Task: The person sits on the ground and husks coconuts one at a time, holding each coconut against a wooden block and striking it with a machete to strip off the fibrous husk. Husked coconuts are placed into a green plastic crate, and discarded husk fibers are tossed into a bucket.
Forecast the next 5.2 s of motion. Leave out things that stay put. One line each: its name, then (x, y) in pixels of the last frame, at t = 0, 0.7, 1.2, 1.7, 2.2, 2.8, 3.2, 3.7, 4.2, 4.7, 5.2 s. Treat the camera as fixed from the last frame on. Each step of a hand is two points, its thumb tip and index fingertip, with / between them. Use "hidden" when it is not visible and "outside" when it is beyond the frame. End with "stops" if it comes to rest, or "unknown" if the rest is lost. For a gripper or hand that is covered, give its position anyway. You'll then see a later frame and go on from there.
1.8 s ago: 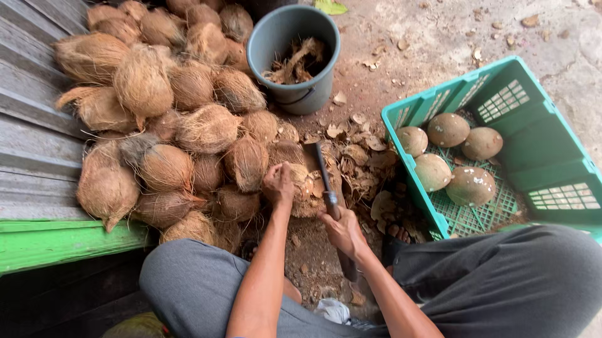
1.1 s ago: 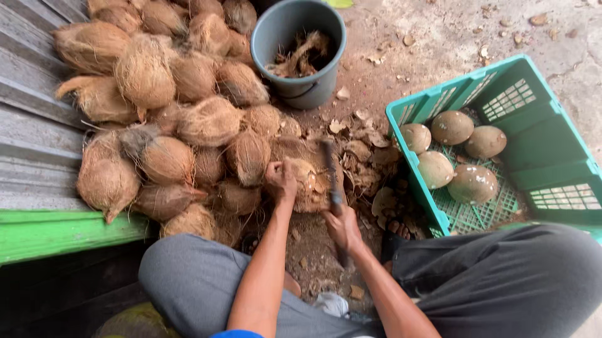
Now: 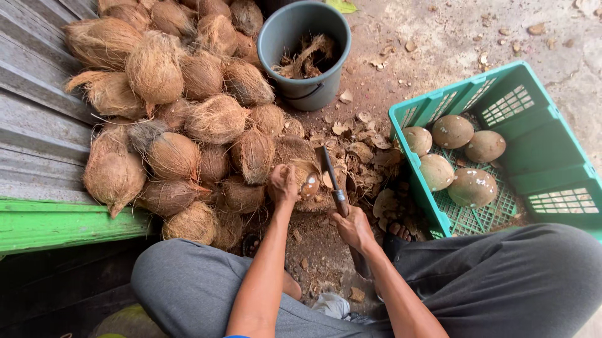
dark machete with wooden handle: (339, 196) (367, 184) (334, 197) (348, 188) (335, 192) (341, 194) (355, 190) (334, 198) (347, 190) (347, 185) (340, 192)
left hand: (291, 163)/(290, 172) (293, 163)/(295, 176) (293, 161)/(296, 171) (293, 159)/(298, 166) (294, 163)/(299, 173) (299, 162)/(295, 173) (298, 157)/(298, 171) (296, 160)/(296, 172) (297, 163)/(298, 174) (305, 158)/(300, 170) (299, 169)/(285, 167)
right hand: (332, 211)/(332, 215) (340, 195)/(341, 209) (327, 208)/(332, 220) (337, 200)/(341, 209) (331, 207)/(334, 217) (333, 209)/(338, 217) (337, 203)/(340, 214) (324, 213)/(328, 222) (334, 203)/(341, 218) (336, 200)/(345, 207) (332, 208)/(338, 210)

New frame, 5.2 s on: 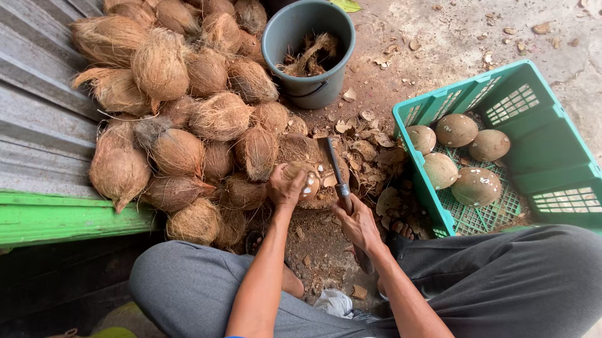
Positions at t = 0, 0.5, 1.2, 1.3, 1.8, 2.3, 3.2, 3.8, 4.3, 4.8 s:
dark machete with wooden handle: (342, 191) (349, 188) (345, 190) (350, 185) (340, 194) (355, 185) (341, 201) (345, 193) (350, 187) (336, 198)
left hand: (302, 167)/(288, 165) (294, 162)/(295, 171) (303, 163)/(298, 171) (301, 162)/(296, 165) (298, 163)/(296, 166) (302, 166)/(300, 167) (294, 161)/(293, 168) stops
right hand: (335, 207)/(340, 208) (337, 204)/(338, 211) (339, 203)/(342, 206) (339, 201)/(341, 205) (335, 213)/(337, 220) (341, 200)/(346, 211) (334, 218)/(345, 226) (335, 208)/(338, 217) (332, 202)/(336, 215) (329, 205)/(331, 214)

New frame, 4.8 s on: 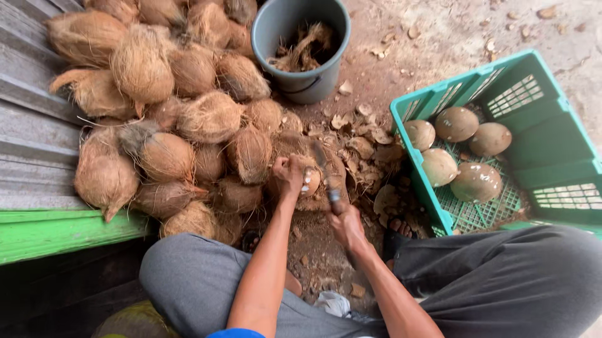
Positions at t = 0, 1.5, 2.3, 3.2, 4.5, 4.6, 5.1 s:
dark machete with wooden handle: (333, 195) (336, 191) (328, 200) (352, 185) (332, 195) (336, 195) (329, 199)
left hand: (294, 152)/(292, 163) (290, 157)/(290, 168) (299, 165)/(280, 162) (289, 153)/(290, 164) (291, 156)/(293, 166) (291, 155)/(293, 164) (297, 158)/(285, 165)
right hand: (326, 203)/(329, 212) (330, 208)/(330, 214) (326, 217)/(330, 223) (331, 199)/(335, 214) (324, 208)/(325, 216) (328, 203)/(330, 214) (318, 214)/(328, 225)

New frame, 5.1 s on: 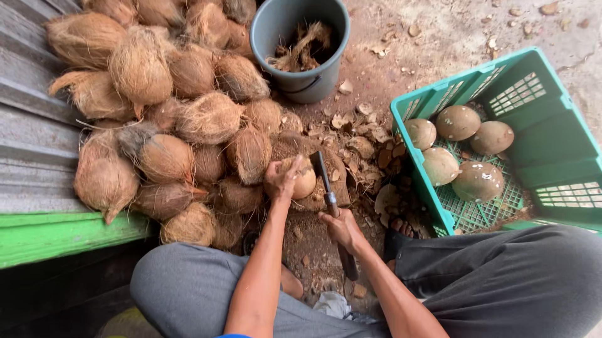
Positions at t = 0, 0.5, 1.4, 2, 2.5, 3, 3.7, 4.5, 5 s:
dark machete with wooden handle: (330, 199) (349, 187) (343, 190) (342, 189) (337, 192) (336, 192) (355, 185) (340, 192) (335, 192)
left hand: (298, 158)/(286, 165) (296, 146)/(302, 160) (291, 154)/(296, 167) (288, 147)/(292, 158) (290, 152)/(294, 165) (287, 154)/(291, 166) (295, 150)/(295, 163) (295, 149)/(295, 164) (307, 162)/(280, 153)
right hand: (319, 214)/(329, 225) (339, 203)/(339, 211) (329, 202)/(333, 216) (334, 201)/(332, 205) (329, 202)/(337, 214) (327, 209)/(329, 218) (333, 196)/(336, 210) (326, 202)/(331, 211) (326, 207)/(336, 210)

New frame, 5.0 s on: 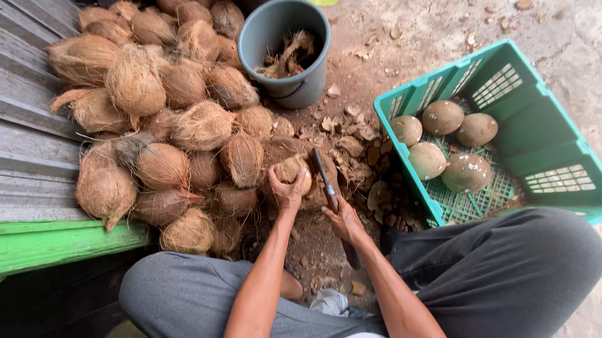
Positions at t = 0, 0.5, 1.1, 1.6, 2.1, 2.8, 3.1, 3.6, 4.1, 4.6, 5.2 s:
dark machete with wooden handle: (330, 192) (335, 195) (342, 184) (341, 195) (335, 198) (330, 199) (341, 195) (324, 203) (337, 188) (331, 201) (327, 200)
left hand: (301, 165)/(274, 158) (299, 158)/(301, 150) (292, 161)/(291, 166) (295, 165)/(292, 164) (296, 161)/(292, 162) (294, 160)/(290, 163) (293, 162)/(290, 164) (284, 164)/(276, 167) (282, 165)/(285, 178) (282, 166)/(285, 178) (275, 165)/(280, 174)
right hand: (322, 208)/(332, 211) (327, 207)/(330, 213) (332, 204)/(335, 208) (328, 202)/(333, 214) (325, 213)/(330, 221) (324, 212)/(324, 216) (325, 208)/(332, 218) (316, 219)/(328, 228) (327, 203)/(329, 209) (326, 213)/(327, 219) (318, 214)/(326, 224)

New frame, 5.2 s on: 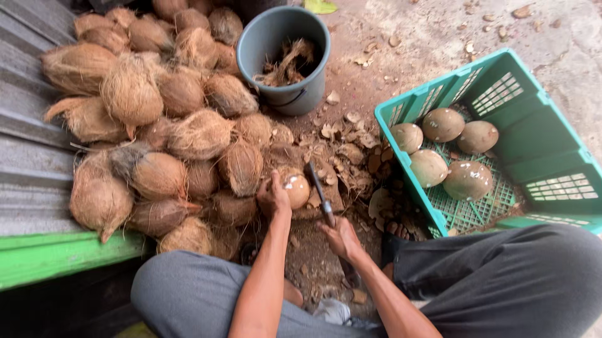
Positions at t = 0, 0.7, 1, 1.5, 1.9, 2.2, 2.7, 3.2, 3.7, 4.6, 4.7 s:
dark machete with wooden handle: (326, 207) (338, 202) (364, 183) (350, 186) (353, 186) (334, 195) (333, 202) (338, 194) (337, 198) (332, 201) (324, 200)
partly shelled coconut with white nicks: (289, 189) (287, 188) (292, 187) (300, 184) (298, 184) (297, 184) (297, 185) (299, 185) (301, 186) (292, 187) (292, 186)
left hand: (274, 171)/(279, 180) (271, 167)/(271, 182) (278, 165)/(279, 180) (290, 160)/(291, 172) (288, 164)/(289, 174) (285, 162)/(287, 173) (288, 164)/(289, 174) (289, 163)/(289, 173) (289, 164)/(290, 173) (278, 167)/(282, 176) (279, 166)/(283, 173)
right hand: (318, 221)/(326, 231) (338, 217)/(342, 222) (351, 196)/(358, 208) (332, 205)/(336, 216) (330, 203)/(335, 215) (320, 209)/(328, 221) (324, 209)/(329, 220) (333, 207)/(332, 216) (328, 208)/(337, 222) (321, 210)/(327, 221) (317, 214)/(320, 221)

